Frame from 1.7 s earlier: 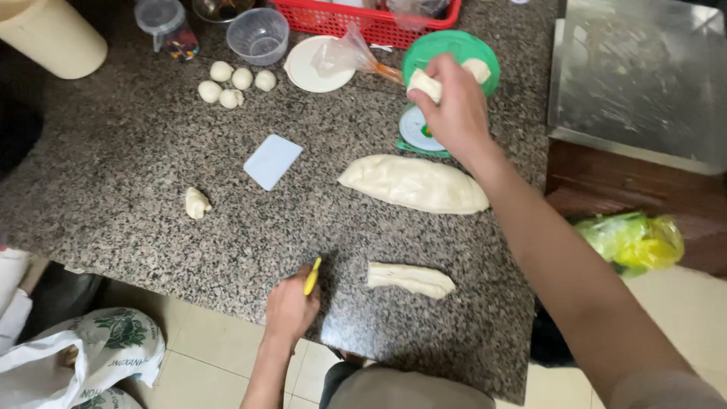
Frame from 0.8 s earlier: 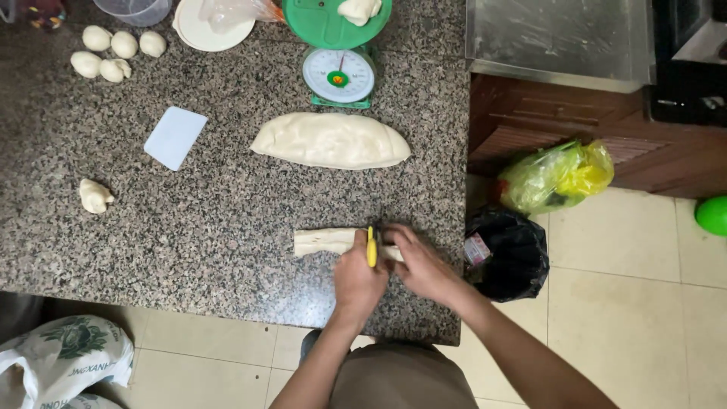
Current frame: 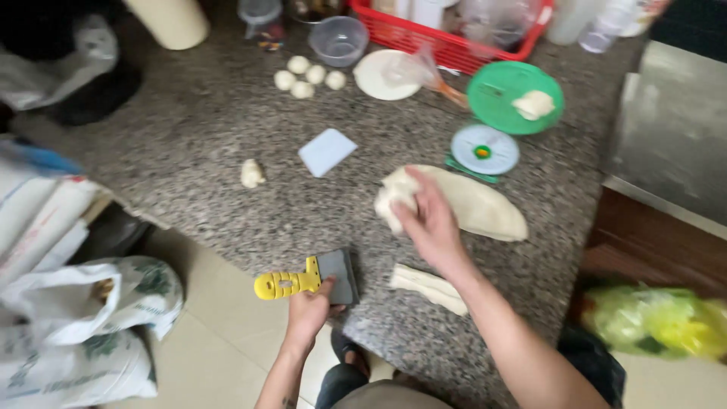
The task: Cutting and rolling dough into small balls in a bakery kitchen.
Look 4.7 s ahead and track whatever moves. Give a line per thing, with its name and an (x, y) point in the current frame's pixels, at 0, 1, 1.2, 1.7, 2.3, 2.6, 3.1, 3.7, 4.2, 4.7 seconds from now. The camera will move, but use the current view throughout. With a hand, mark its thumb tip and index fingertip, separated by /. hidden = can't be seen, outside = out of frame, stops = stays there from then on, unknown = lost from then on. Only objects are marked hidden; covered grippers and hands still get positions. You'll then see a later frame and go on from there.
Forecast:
yellow-handled dough scraper: (311, 279) (285, 276) (300, 273) (313, 245) (379, 269) (370, 263) (365, 268) (334, 257) (332, 252) (323, 256)
small cut dough piece: (395, 206) (269, 194) stops
small cut dough piece: (534, 105) (534, 105) (534, 105) (534, 105) (534, 105) (534, 105) (534, 105) (534, 105) (535, 100) (423, 80)
short dough strip: (429, 289) (421, 271) (414, 266) (368, 245) (370, 238) (372, 240) (374, 245) (381, 257) stops
small cut dough piece: hidden hidden hidden hidden (350, 233) (350, 233) (350, 233) (413, 167) (490, 75) (490, 75)
left hand: (330, 280)/(333, 280) (303, 276)/(309, 275) (320, 273)/(312, 269) (333, 253)/(324, 260) (366, 272)/(365, 251) (364, 268)/(361, 254) (349, 274)/(354, 248) (323, 263)/(319, 254) (324, 260)/(324, 247) (316, 269)/(316, 252)
right hand: (398, 213)/(408, 174) (416, 287)/(430, 252) (405, 277)/(414, 260) (371, 264)/(377, 226) (370, 254)/(372, 237) (369, 257)/(375, 249) (377, 270)/(371, 242) (407, 182)/(415, 150) (526, 114)/(529, 89) (430, 66)/(431, 40)

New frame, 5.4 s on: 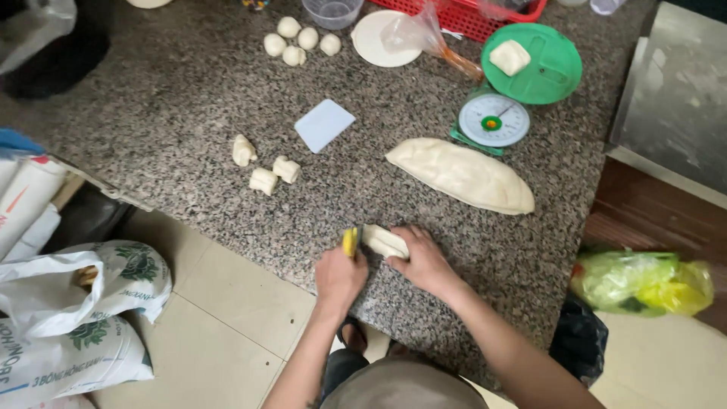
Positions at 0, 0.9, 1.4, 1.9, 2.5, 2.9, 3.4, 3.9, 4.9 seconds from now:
yellow-handled dough scraper: (352, 241) (398, 255) (364, 292) (350, 236) (354, 243) (366, 247) (347, 266) (391, 252) (317, 269)
small cut dough piece: (509, 57) (509, 57) (509, 57) (509, 57) (518, 63) (423, 143) (420, 159) (447, 211) (409, 243)
small cut dough piece: hidden (375, 230) (375, 230) (439, 165) (545, 87) stops
left hand: (359, 251)/(351, 260) (395, 260)/(389, 248) (341, 286)/(349, 265) (335, 242)/(332, 231) (349, 255)/(348, 241) (388, 253)/(379, 247) (371, 267)/(364, 270) (407, 261)/(401, 264) (341, 270)/(342, 268)
right hand: (388, 260)/(392, 232) (390, 258)/(390, 242) (371, 253)/(384, 209) (428, 173)/(440, 150) (514, 67)/(541, 59) (460, 120)/(457, 105) (415, 162)/(427, 150) (461, 188)/(446, 186) (408, 256)/(407, 240)

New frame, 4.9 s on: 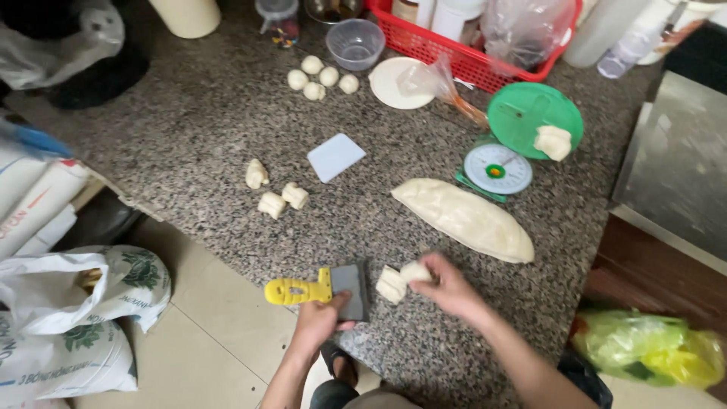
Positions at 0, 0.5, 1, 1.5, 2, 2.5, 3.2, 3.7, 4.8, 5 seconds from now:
yellow-handled dough scraper: (321, 292) (280, 295) (289, 268) (311, 246) (350, 267) (364, 247) (321, 271) (321, 260) (333, 258) (338, 253)
short dough strip: (391, 284) (391, 284) (389, 282) (341, 245) (335, 240) (335, 237) (344, 240) (515, 110) (522, 115) (522, 115)
small cut dough piece: (416, 274) (311, 98) (293, 141) stops
small cut dough piece: (553, 142) (553, 142) (553, 142) (553, 142) (553, 142) (553, 142) (553, 142) hidden (369, 263) (364, 263)
left hand: (345, 295)/(347, 293) (300, 298)/(308, 295) (304, 268)/(308, 272) (324, 252)/(318, 252) (344, 273)/(344, 251) (356, 255)/(355, 243) (322, 285)/(323, 272) (313, 277)/(317, 261) (349, 264)/(346, 273) (355, 262)/(355, 268)
right hand: (414, 287)/(414, 271) (299, 100)/(325, 67) (388, 298)/(397, 275) (336, 274)/(347, 219) (350, 257)/(350, 242) (343, 260)/(349, 240) (340, 251)/(344, 233) (506, 128)/(531, 81) (368, 273)/(362, 256) (371, 272)/(352, 234)

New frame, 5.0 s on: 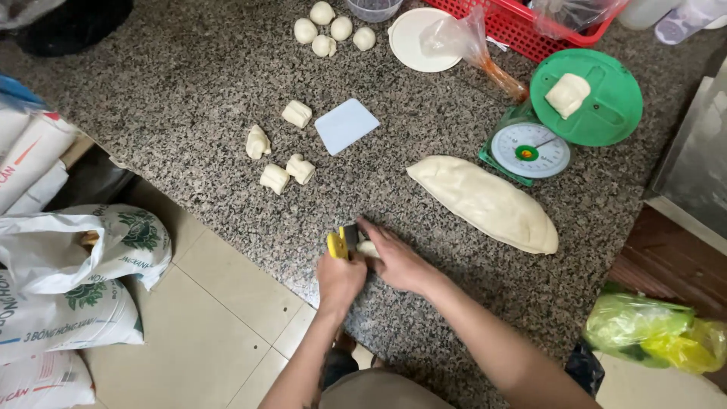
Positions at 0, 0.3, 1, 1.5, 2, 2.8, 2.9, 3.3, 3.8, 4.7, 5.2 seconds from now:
yellow-handled dough scraper: (342, 241) (345, 231) (214, 280) (178, 268) (159, 239) (419, 212) (446, 220) (597, 221) (574, 244) (539, 290) (532, 225)
small cut dough piece: (368, 249) (380, 261) (235, 16) (255, 95) stops
tiny dough scrap: (349, 247) (349, 247) (349, 247) (341, 240) (267, 220) (286, 214) (286, 214) hidden hidden hidden hidden
left hand: (360, 253)/(360, 257) (364, 244)/(357, 248) (237, 275)/(249, 281) (186, 258)/(213, 267) (177, 237)/(174, 225) (449, 240)/(445, 222) (470, 244)/(473, 227) (598, 233)/(578, 228) (571, 248)/(557, 241) (542, 284)/(553, 274) (536, 224)/(528, 229)
right hand: (376, 262)/(358, 220) (374, 275)/(382, 262) (194, 21)/outside (323, 246)/(348, 230) (278, 239)/(267, 211) (458, 228)/(456, 238) (480, 237)/(477, 246) (555, 257)/(588, 279) (546, 256)/(573, 264) (542, 273)/(566, 274) (511, 246)/(544, 269)

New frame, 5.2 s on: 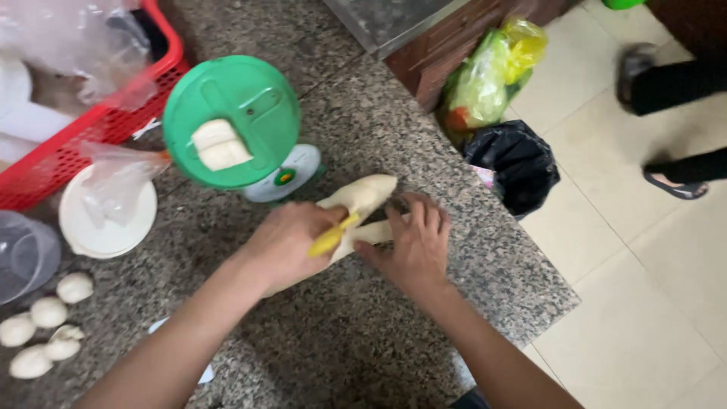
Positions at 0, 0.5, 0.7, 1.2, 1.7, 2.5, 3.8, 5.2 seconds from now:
yellow-handled dough scraper: (334, 234) (345, 262) (348, 274) (312, 233) (288, 284) (239, 280) (311, 290) (266, 391)
long dough strip: (370, 234) (372, 238) (372, 246) (348, 262) (361, 253) (342, 279) (347, 264) (386, 318)
left hand: (333, 234)/(337, 235) (348, 253)/(358, 234) (348, 260)/(360, 236) (315, 232)/(327, 235) (283, 273)/(294, 273) (238, 286)/(252, 273) (337, 299)/(304, 263) (289, 397)/(290, 393)
right hand: (351, 245)/(388, 210) (358, 251)/(385, 225) (358, 257)/(381, 235) (352, 280)/(380, 233) (314, 264)/(341, 247) (315, 313)/(326, 268) (364, 268)/(359, 236) (342, 360)/(320, 335)

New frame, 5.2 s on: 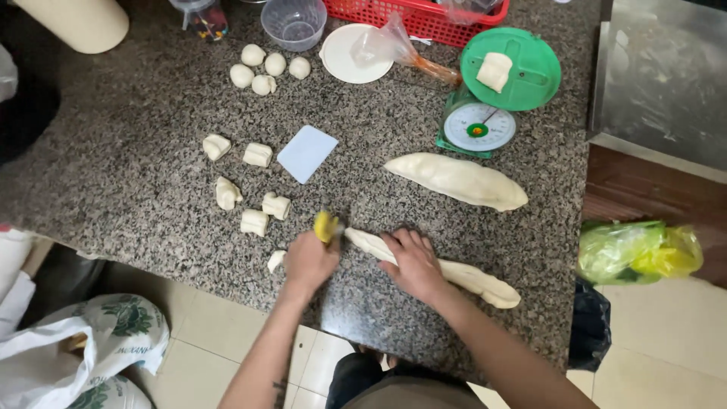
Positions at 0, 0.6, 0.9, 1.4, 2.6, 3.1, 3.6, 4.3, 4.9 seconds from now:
yellow-handled dough scraper: (328, 227) (331, 238) (383, 281) (399, 243) (364, 283) (356, 281) (310, 288) (533, 240) (501, 250)
short dough strip: (494, 72) (494, 72) (494, 72) (494, 72) (494, 78) (393, 86) (314, 199) stops
long dough strip: (437, 268) (436, 267) (445, 271) (456, 275) (440, 273) stops
left hand: (340, 244)/(333, 247) (340, 248)/(335, 248) (374, 279)/(376, 251) (391, 249)/(385, 236) (349, 285)/(344, 277) (338, 289)/(335, 281) (327, 288)/(328, 287) (429, 260)/(430, 252) (417, 269)/(415, 263)
right hand: (382, 264)/(382, 237) (383, 263)/(387, 242) (385, 262)/(387, 245) (380, 265)/(389, 239) (500, 74)/(518, 74) (405, 84)/(411, 51) (369, 240)/(365, 228) (583, 244)/(570, 244) (534, 251)/(540, 255)

